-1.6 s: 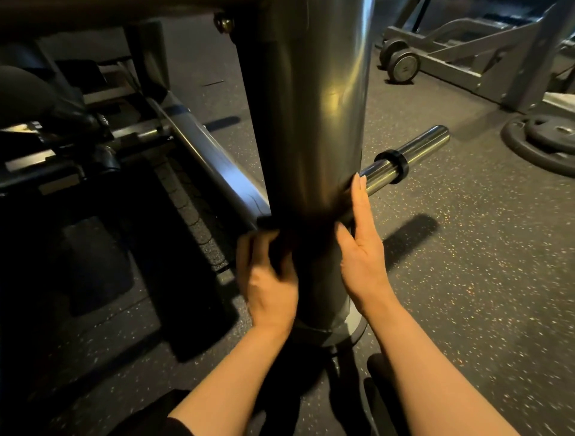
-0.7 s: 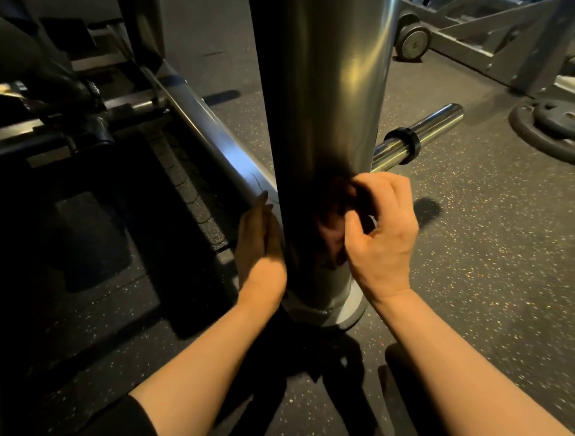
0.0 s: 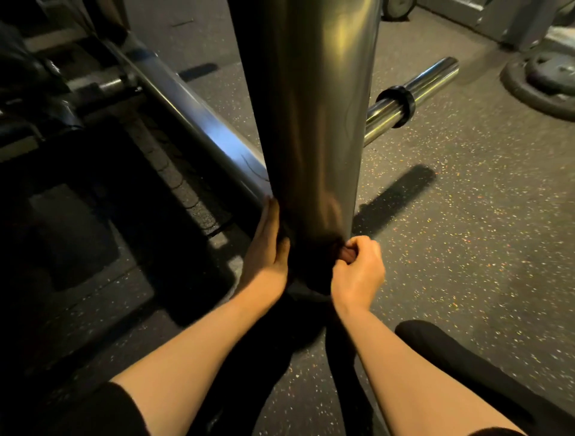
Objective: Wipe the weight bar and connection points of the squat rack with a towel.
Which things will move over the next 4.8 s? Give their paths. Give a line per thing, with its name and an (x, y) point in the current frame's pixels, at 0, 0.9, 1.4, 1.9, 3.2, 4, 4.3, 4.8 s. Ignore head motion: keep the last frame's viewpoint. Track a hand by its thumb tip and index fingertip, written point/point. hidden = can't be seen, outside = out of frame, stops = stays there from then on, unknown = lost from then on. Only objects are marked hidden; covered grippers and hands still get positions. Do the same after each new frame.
reddish-brown towel: (347, 254) (346, 264) (346, 269) (358, 232) (349, 232) (375, 123) (360, 151) (365, 111)
left hand: (288, 237)/(275, 194) (292, 245)/(286, 210) (319, 275)/(298, 225) (319, 252)/(316, 227) (333, 237)/(354, 203) (334, 167)/(318, 109) (316, 150)/(317, 78) (309, 144)/(319, 63)

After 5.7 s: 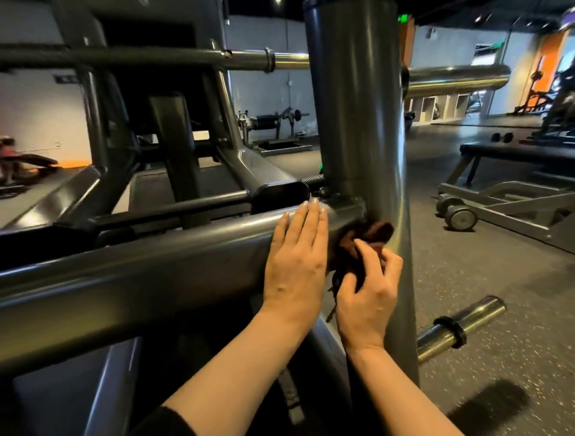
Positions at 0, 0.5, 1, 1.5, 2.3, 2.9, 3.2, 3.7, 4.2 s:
reddish-brown towel: (364, 242) (252, 230) (260, 227) (168, 230) outside (121, 259) (311, 215) (351, 221) (347, 227)
left hand: (313, 254)/(316, 212) (195, 323)/(157, 228) (201, 328)/(159, 246) (32, 386)/outside outside (108, 283)/(83, 224) (294, 231)/(297, 191) (333, 239)/(342, 200) (272, 294)/(281, 209)
right hand: (351, 273)/(355, 241) (235, 281)/(237, 235) (239, 269)/(244, 227) (157, 286)/(157, 239) outside (306, 247)/(330, 216) (336, 249)/(338, 213) (356, 254)/(349, 215) (362, 254)/(356, 219)

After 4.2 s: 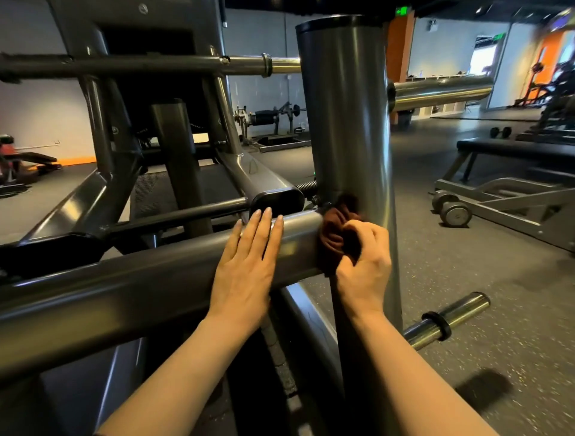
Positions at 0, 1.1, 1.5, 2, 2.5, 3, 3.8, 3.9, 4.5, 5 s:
reddish-brown towel: (337, 234) (207, 291) (49, 313) (75, 347) (135, 290) (181, 204) (99, 222) (108, 228) (167, 213) (143, 217)
left hand: (269, 295)/(276, 218) (107, 369)/(63, 300) (81, 369)/(11, 337) (87, 381)/(51, 349) (132, 324)/(119, 283) (167, 209)/(174, 198) (90, 232)/(87, 207) (90, 223)/(83, 200) (93, 230)/(84, 216) (92, 238)/(83, 223)
right hand: (350, 258)/(345, 227) (212, 323)/(200, 299) (63, 391)/(17, 346) (126, 301)/(123, 261) (142, 257)/(166, 254) (182, 212)/(178, 191) (100, 231)/(97, 218) (115, 229)/(114, 219) (178, 221)/(173, 210) (148, 225)/(146, 202)

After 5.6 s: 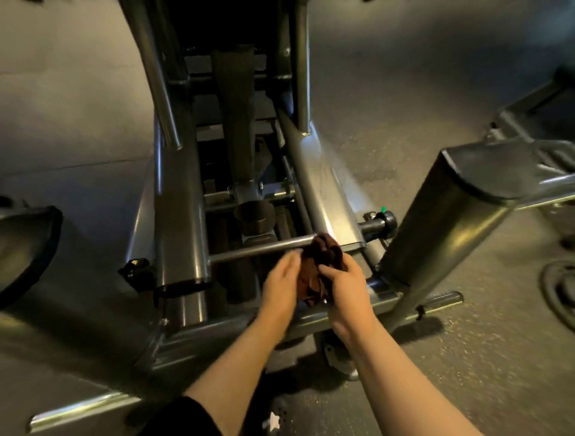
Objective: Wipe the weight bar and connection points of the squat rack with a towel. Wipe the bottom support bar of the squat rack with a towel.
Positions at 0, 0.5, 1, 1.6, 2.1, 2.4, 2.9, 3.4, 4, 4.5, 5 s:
reddish-brown towel: (318, 267) (530, 197) (495, 196) (536, 187) (566, 181) outside outside (535, 173) (558, 183) (508, 169) (446, 129)
left hand: (299, 260)/(307, 253) (503, 200)/(512, 165) (494, 202)/(515, 159) (527, 213)/(539, 174) (544, 190)/(525, 174) (548, 181)/(523, 170) (548, 172)/(529, 172) (545, 174)/(526, 175) outside/(561, 166) (551, 161)/(528, 192) (469, 130)/(466, 158)
right hand: (318, 272)/(316, 254) (508, 231)/(510, 197) (490, 227)/(502, 183) (497, 208)/(499, 170) outside/(563, 170) outside outside/(562, 177) (547, 180)/(537, 185) (525, 174)/(548, 178) (497, 166)/(519, 173) (434, 129)/(451, 125)

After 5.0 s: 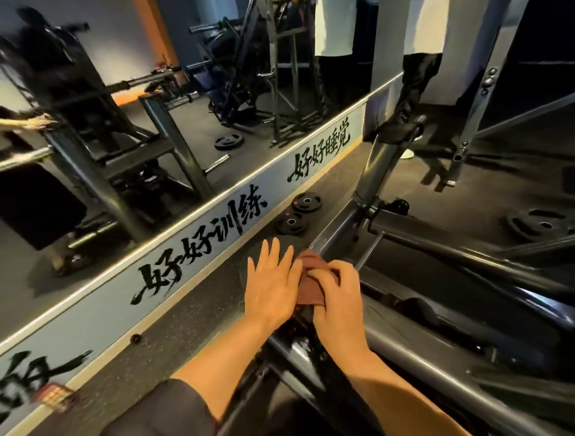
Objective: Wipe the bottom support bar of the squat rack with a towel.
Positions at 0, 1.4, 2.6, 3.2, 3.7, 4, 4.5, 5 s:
reddish-brown towel: (312, 278) (307, 265) (295, 293) (293, 307) (279, 331) (280, 328) (274, 351) (275, 352)
left hand: (296, 259)/(288, 240) (290, 270)/(290, 245) (258, 359)/(272, 311) unknown
right hand: (322, 296)/(311, 272) (290, 284)/(296, 264) (285, 306)/(281, 300) (289, 311)/(284, 301) (273, 351)/(272, 350) (275, 355)/(276, 335) (276, 375)/(277, 358) (280, 370)/(276, 348)

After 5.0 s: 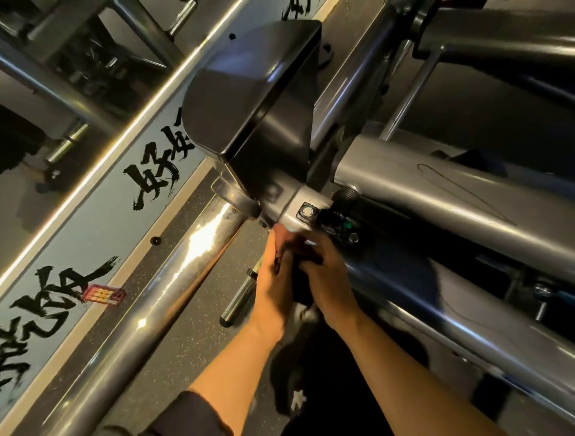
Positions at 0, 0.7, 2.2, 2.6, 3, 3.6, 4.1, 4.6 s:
reddish-brown towel: (287, 245) (289, 264) hidden (292, 239) (277, 243) (252, 251) (255, 228) (251, 222)
left hand: (287, 251)/(289, 230) (288, 268)/(289, 255) (280, 248)/(287, 245) (282, 247)/(281, 238) (282, 249)/(282, 241) (246, 256)/(244, 251) (267, 236)/(252, 229) (265, 235)/(252, 226)
right hand: (297, 265)/(288, 239) (285, 276)/(289, 252) (283, 243)/(279, 243) (294, 235)/(294, 217) unknown

